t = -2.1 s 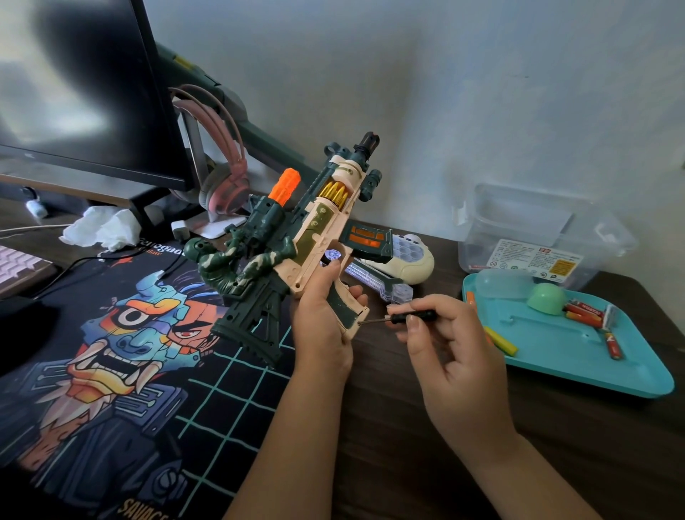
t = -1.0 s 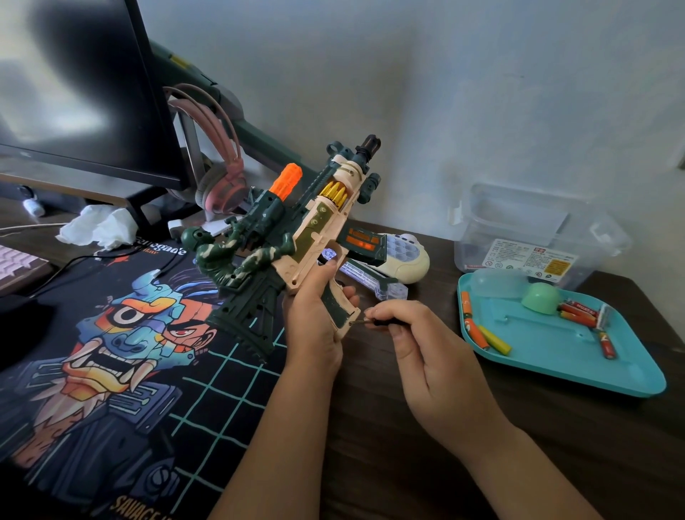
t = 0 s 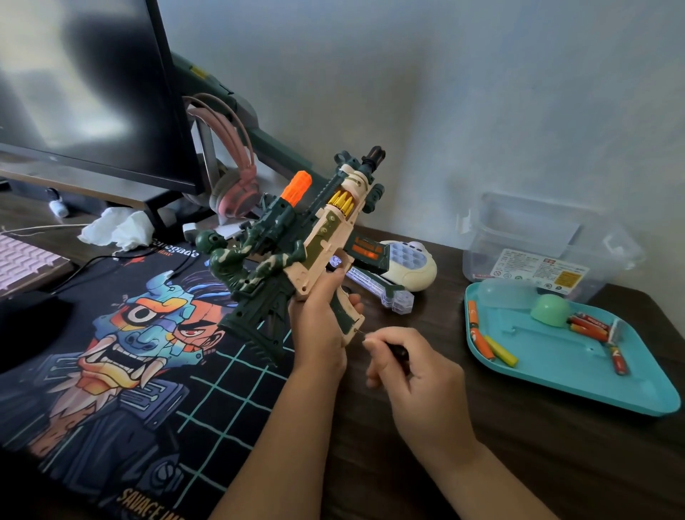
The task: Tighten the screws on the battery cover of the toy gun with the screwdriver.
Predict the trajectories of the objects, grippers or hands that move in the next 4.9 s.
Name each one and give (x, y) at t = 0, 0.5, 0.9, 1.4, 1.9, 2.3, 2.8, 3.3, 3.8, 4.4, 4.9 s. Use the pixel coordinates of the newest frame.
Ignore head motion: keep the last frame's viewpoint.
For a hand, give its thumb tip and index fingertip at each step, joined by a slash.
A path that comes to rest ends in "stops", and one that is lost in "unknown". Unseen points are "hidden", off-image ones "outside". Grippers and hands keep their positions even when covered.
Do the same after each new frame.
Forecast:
green and tan toy gun: (311, 247) (321, 235) (320, 236) (341, 249) (340, 251) (346, 256) (347, 255) (349, 252) (355, 257) stops
small black screwdriver: (394, 350) (416, 346) (409, 336) (434, 359) (432, 363) (435, 370) (437, 370) (439, 366) (446, 364) (445, 364) (434, 365)
left hand: (341, 272)/(340, 265) (356, 264)/(355, 256) (352, 268)/(353, 262) (371, 282)/(374, 279) (371, 285)/(373, 284) (378, 289)/(378, 286) (379, 288)/(380, 282) (380, 290)/(378, 281) (387, 292)/(386, 285) stops
right hand: (374, 339)/(364, 334) (403, 329)/(387, 330) (412, 326)/(387, 325) (416, 350)/(405, 347) (438, 364)/(424, 348) (432, 370)/(420, 355) (440, 368)/(424, 360) (440, 365)/(424, 356) (427, 357)/(422, 351) (431, 358)/(428, 354) (446, 360)/(417, 353)

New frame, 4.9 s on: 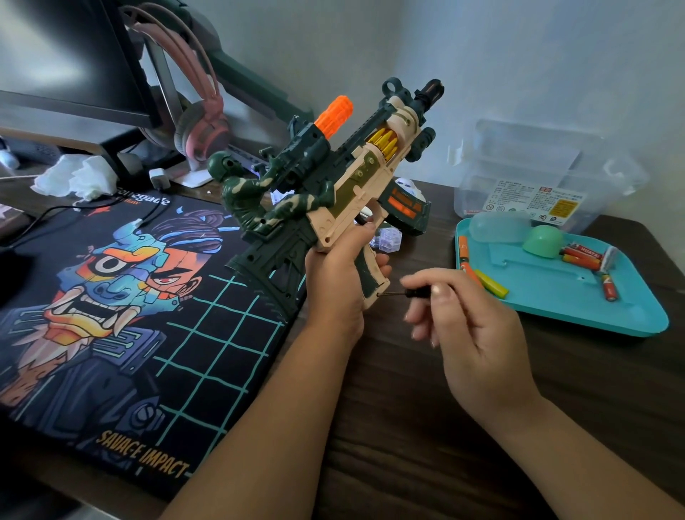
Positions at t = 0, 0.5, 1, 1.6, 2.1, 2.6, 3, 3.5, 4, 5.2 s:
small black screwdriver: (420, 292) (427, 297) (418, 293) (420, 304) (430, 303) (427, 299) stops
right hand: (432, 284)/(401, 280) (422, 286)/(423, 285) (418, 295)/(402, 279) (429, 293)/(407, 306) (413, 301)/(392, 287) (411, 300)/(403, 291) (417, 296)/(405, 287) (411, 301)/(413, 293) (430, 294)/(405, 293) (413, 296)/(406, 285)

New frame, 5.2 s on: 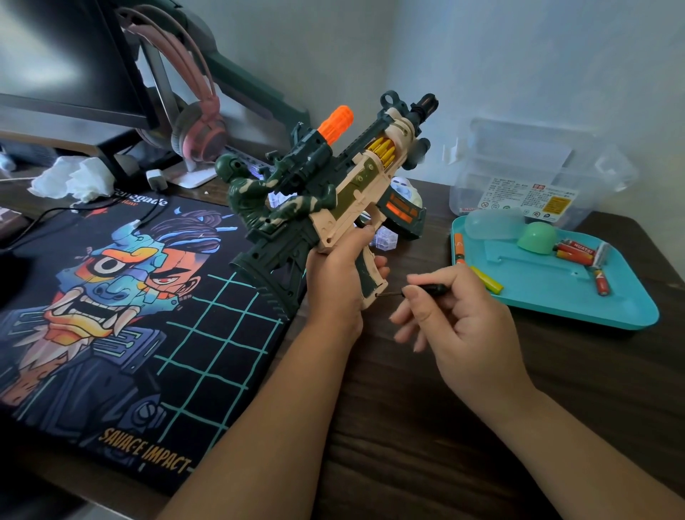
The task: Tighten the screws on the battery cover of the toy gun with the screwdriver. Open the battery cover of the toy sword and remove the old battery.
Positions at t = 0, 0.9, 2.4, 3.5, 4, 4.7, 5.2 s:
green and tan toy gun: (335, 197) (337, 197) (313, 196) (197, 244) (182, 263) (206, 260) (206, 260)
small black screwdriver: (423, 291) (429, 294) (430, 295) (420, 290) (421, 291) (493, 250) (481, 256)
left hand: (370, 231)/(370, 221) (373, 229)/(370, 215) (354, 218)/(349, 210) (249, 253)/(249, 249) (227, 235)/(266, 285) (351, 227)/(343, 224) (350, 226)/(334, 221)
right hand: (408, 292)/(402, 281) (409, 290)/(403, 285) (429, 274)/(420, 287) (429, 282)/(414, 290) (432, 285)/(415, 292) (486, 268)/(475, 250) (466, 253)/(458, 238)

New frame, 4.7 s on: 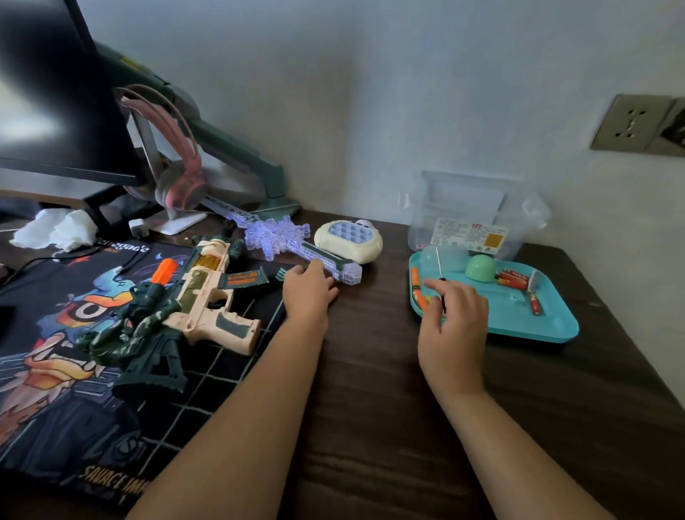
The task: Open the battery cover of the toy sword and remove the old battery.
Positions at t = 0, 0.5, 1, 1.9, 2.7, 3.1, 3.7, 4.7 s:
small black screwdriver: (442, 281) (436, 287) (461, 297) stops
translucent purple toy sword: (277, 236) (277, 236) (280, 235) (303, 239) (290, 244) (286, 245) (278, 250) (372, 261)
clear sword battery cover: (332, 263) (332, 263) (336, 260) (378, 297) (366, 309) (349, 313) (433, 331) (433, 331)
bunch of dark silver batteries: hidden hidden hidden hidden (357, 310) (343, 311) (344, 306) (458, 343)
left hand: (322, 266)/(316, 263) (322, 265)/(309, 261) (317, 261)/(329, 260) (356, 258)/(362, 262) (327, 257)/(332, 260) (319, 261)/(321, 265) (319, 267)/(323, 272) (434, 287)/(417, 298)
right hand: (434, 297)/(425, 281) (420, 284)/(413, 272) (343, 263)/(356, 257) (386, 299)/(377, 308) (376, 304)/(372, 296) (353, 314)/(346, 308) (353, 316)/(350, 293) (487, 331)/(479, 326)

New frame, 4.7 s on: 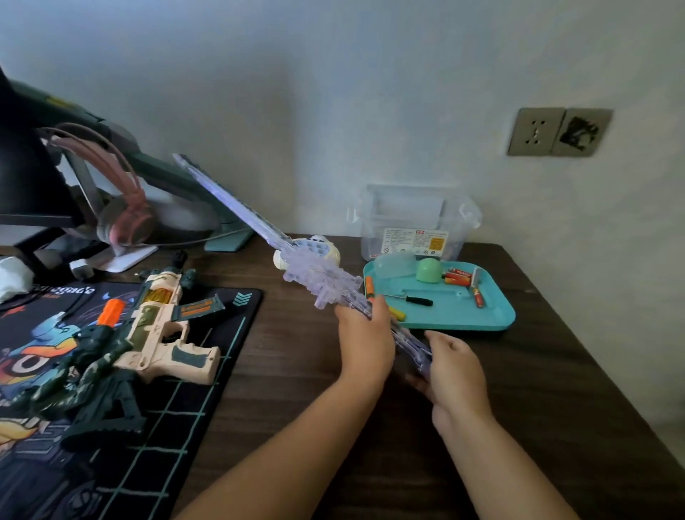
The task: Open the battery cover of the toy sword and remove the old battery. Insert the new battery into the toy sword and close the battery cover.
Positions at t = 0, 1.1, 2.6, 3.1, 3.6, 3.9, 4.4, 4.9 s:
translucent purple toy sword: (319, 276) (320, 188) (266, 242) (260, 248) (264, 252) stops
bunch of dark silver batteries: (409, 343) (337, 345) hidden (392, 297) stops
red and white battery: (475, 277) (475, 277) (475, 277) (475, 277) hidden hidden hidden (471, 259)
left hand: (381, 293)/(368, 306) (335, 237)/(318, 229) (306, 265)/(312, 271) (300, 266)/(307, 271) (311, 266)/(315, 270) stops
right hand: (432, 328)/(426, 324) (342, 305)/(317, 308) (370, 275)/(363, 270) (412, 263)/(403, 258) (463, 267)/(454, 255) (455, 281)/(447, 266) (459, 277)/(462, 275) (465, 263)/(465, 263)

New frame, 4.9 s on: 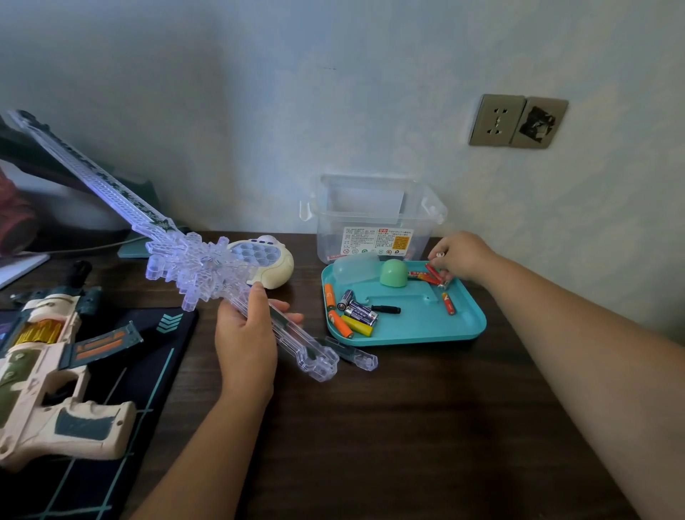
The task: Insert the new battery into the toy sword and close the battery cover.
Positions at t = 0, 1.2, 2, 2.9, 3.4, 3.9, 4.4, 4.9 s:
translucent purple toy sword: (198, 269) (195, 269) (202, 271) (235, 311) (227, 320) (189, 310) (174, 298) (174, 302)
red and white battery: (438, 258) (454, 269) (418, 245) (361, 334) (331, 386) (271, 354) (245, 337) (244, 342)
red and white battery: hidden hidden (439, 236) (412, 327) (409, 390) (340, 363) (278, 339) (293, 321)
left hand: (255, 283)/(260, 288) (253, 285)/(260, 291) (255, 286)/(265, 296) (297, 317)/(322, 333) (282, 323)/(308, 337) (235, 302)/(266, 319) (217, 296)/(242, 305) (214, 299)/(240, 308)
right hand: (431, 263)/(430, 262) (444, 259)/(442, 262) (420, 232)/(415, 237) (372, 320)/(358, 311) (351, 387)/(351, 383) (271, 331)/(292, 336) (268, 287)/(246, 315) (299, 317)/(288, 305)

